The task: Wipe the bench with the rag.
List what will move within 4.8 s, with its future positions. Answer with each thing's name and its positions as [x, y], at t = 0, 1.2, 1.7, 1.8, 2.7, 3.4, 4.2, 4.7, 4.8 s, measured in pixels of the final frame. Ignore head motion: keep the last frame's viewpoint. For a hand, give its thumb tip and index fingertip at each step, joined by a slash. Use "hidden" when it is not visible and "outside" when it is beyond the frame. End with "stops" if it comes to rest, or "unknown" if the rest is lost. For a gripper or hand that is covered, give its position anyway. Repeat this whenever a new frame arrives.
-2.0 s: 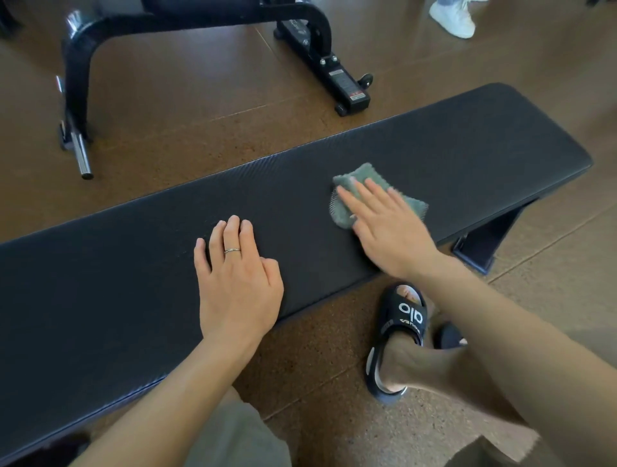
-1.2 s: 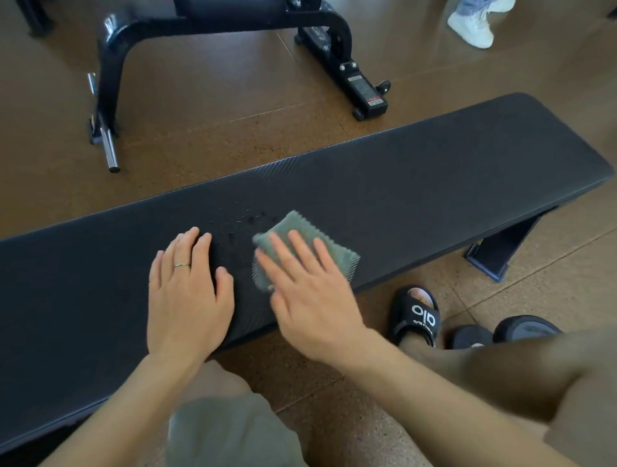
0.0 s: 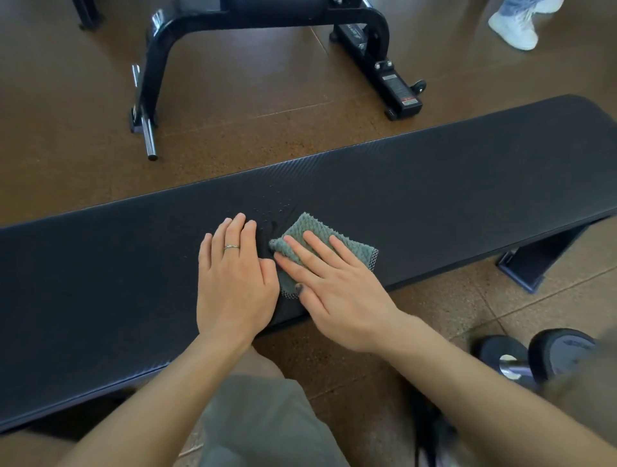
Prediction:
green cleaning rag: [318, 250] [408, 141] [303, 161] [321, 152] [210, 264] [301, 236] [218, 298] [247, 293] [227, 292]
left hand: [255, 256]/[248, 226] [255, 255]/[245, 226] [248, 260]/[237, 231] [247, 260]/[237, 232] [148, 262]/[137, 232] stops
right hand: [300, 286]/[278, 252] [392, 146]/[385, 126] [300, 170]/[280, 148] [310, 154]/[299, 136] [184, 308]/[170, 268] [282, 253]/[281, 219] [179, 322]/[195, 277] [206, 313]/[227, 274] [192, 323]/[198, 280]

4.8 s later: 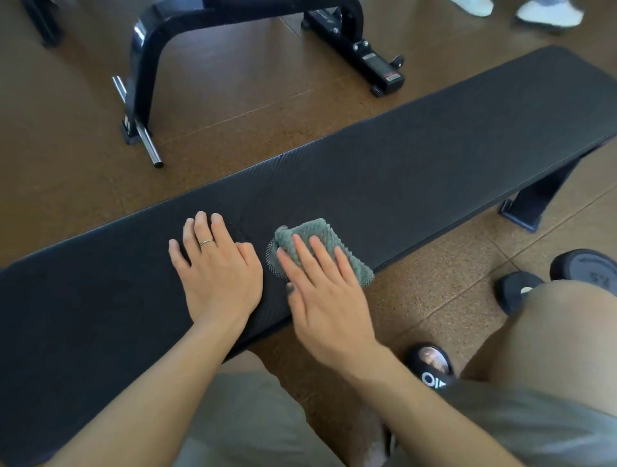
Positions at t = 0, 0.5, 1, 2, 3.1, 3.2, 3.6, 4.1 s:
green cleaning rag: [315, 253] [282, 218] [250, 193] [361, 134] [419, 173] [398, 195] [421, 166] [358, 154]
right hand: [293, 284]/[284, 249] [266, 247]/[245, 222] [237, 219]/[214, 200] [351, 144]/[341, 123] [407, 194]/[397, 167] [372, 221]/[371, 190] [411, 188]/[398, 164] [359, 174]/[339, 154]

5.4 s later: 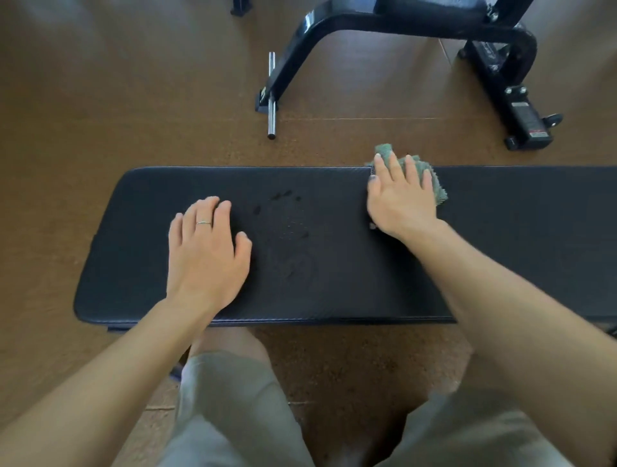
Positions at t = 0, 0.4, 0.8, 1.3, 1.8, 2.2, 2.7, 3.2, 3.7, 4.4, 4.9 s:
green cleaning rag: [407, 176] [306, 257] [287, 267] [293, 278] [301, 284] [294, 162] [310, 252] [282, 229] [306, 253] [241, 245] [229, 261]
left hand: [237, 232]/[222, 204] [229, 242]/[217, 213] [230, 243]/[218, 212] [229, 244]/[218, 215] [227, 243]/[218, 214] [228, 242]/[218, 213] [227, 243]/[217, 214] [221, 243]/[216, 214] [222, 243]/[217, 213] [178, 241]/[169, 211] [175, 244]/[168, 214]
right hand: [376, 178]/[380, 155] [312, 298]/[290, 261] [252, 324]/[256, 263] [309, 327]/[293, 273] [293, 272]/[283, 239] [309, 191]/[296, 177] [274, 266]/[298, 229] [258, 243]/[265, 208] [283, 266]/[297, 231] [226, 263]/[224, 228] [211, 286]/[209, 250]

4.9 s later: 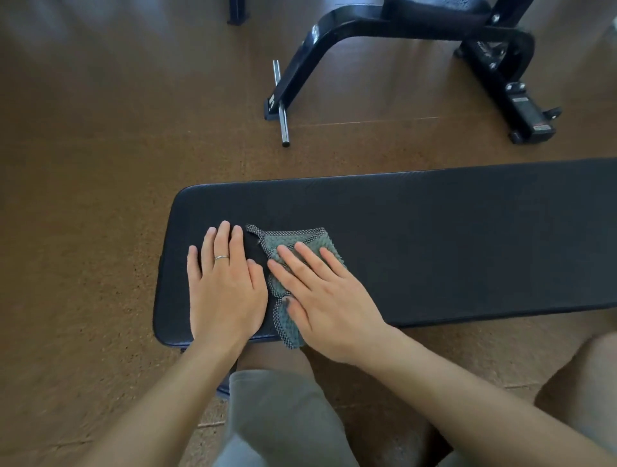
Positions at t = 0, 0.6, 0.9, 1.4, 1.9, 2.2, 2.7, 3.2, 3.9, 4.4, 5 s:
green cleaning rag: [301, 272] [392, 191] [306, 201] [397, 199] [370, 263] [284, 248] [263, 288] [294, 290] [189, 304] [209, 315] [205, 286]
left hand: [247, 259]/[231, 229] [242, 258]/[231, 227] [241, 257]/[231, 227] [239, 258]/[231, 228] [239, 258]/[233, 228] [240, 257]/[231, 225] [174, 257]/[170, 252] [154, 258]/[174, 245] [134, 275]/[173, 260] [166, 310]/[192, 302] [130, 294]/[165, 277]
right hand: [289, 298]/[278, 262] [391, 180]/[387, 170] [288, 208]/[292, 180] [378, 209]/[380, 176] [368, 290]/[348, 255] [272, 271]/[260, 236] [269, 334]/[245, 295] [311, 332]/[283, 297] [216, 346]/[160, 328] [254, 340]/[202, 341] [204, 310]/[183, 281]

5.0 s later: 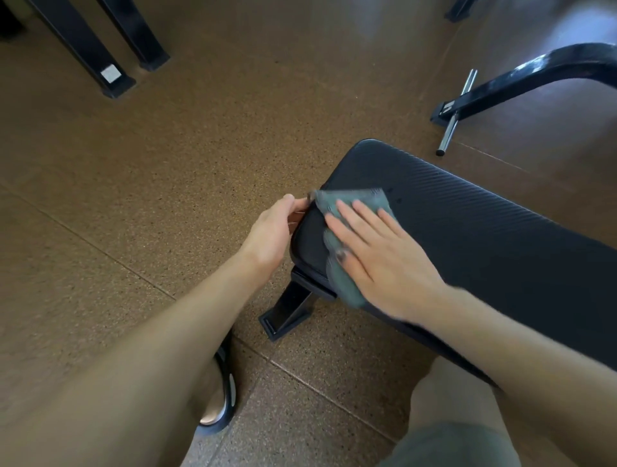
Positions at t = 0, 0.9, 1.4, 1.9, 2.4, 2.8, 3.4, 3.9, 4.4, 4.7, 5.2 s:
green cleaning rag: [352, 231] [383, 156] [369, 168] [408, 184] [425, 204] [360, 166] [431, 187] [344, 244] [316, 225] [351, 244] [377, 177]
left hand: [286, 199]/[315, 203] [288, 202]/[313, 204] [300, 196]/[308, 186] [333, 202]/[340, 197] [328, 200]/[338, 196] [325, 200]/[335, 193] [314, 195]/[337, 194] [255, 206]/[288, 234] [269, 193]/[283, 206] [266, 197]/[295, 229] [280, 188]/[307, 209]
right hand: [343, 251]/[332, 215] [386, 147]/[383, 139] [359, 172]/[361, 142] [399, 186]/[403, 162] [414, 210]/[420, 183] [356, 166]/[351, 146] [422, 182]/[450, 161] [360, 298]/[337, 253] [320, 270]/[303, 225] [355, 297]/[343, 250] [379, 186]/[378, 159]

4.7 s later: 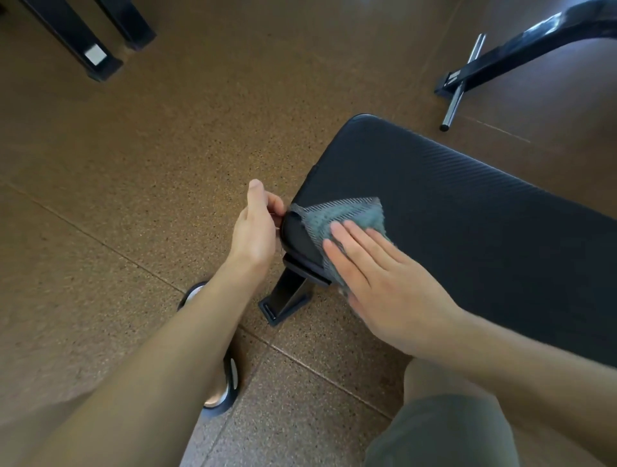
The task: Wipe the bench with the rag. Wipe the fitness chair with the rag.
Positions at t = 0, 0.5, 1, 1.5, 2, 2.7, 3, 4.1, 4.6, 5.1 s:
green cleaning rag: [344, 229] [372, 156] [368, 165] [328, 40] hidden hidden hidden hidden hidden outside
left hand: [253, 182]/[286, 214] [266, 172]/[298, 193] [283, 156]/[296, 185] outside unknown
right hand: [349, 284]/[335, 236] [374, 166]/[374, 136] [351, 175]/[375, 145] [358, 1]/[304, 33] unknown

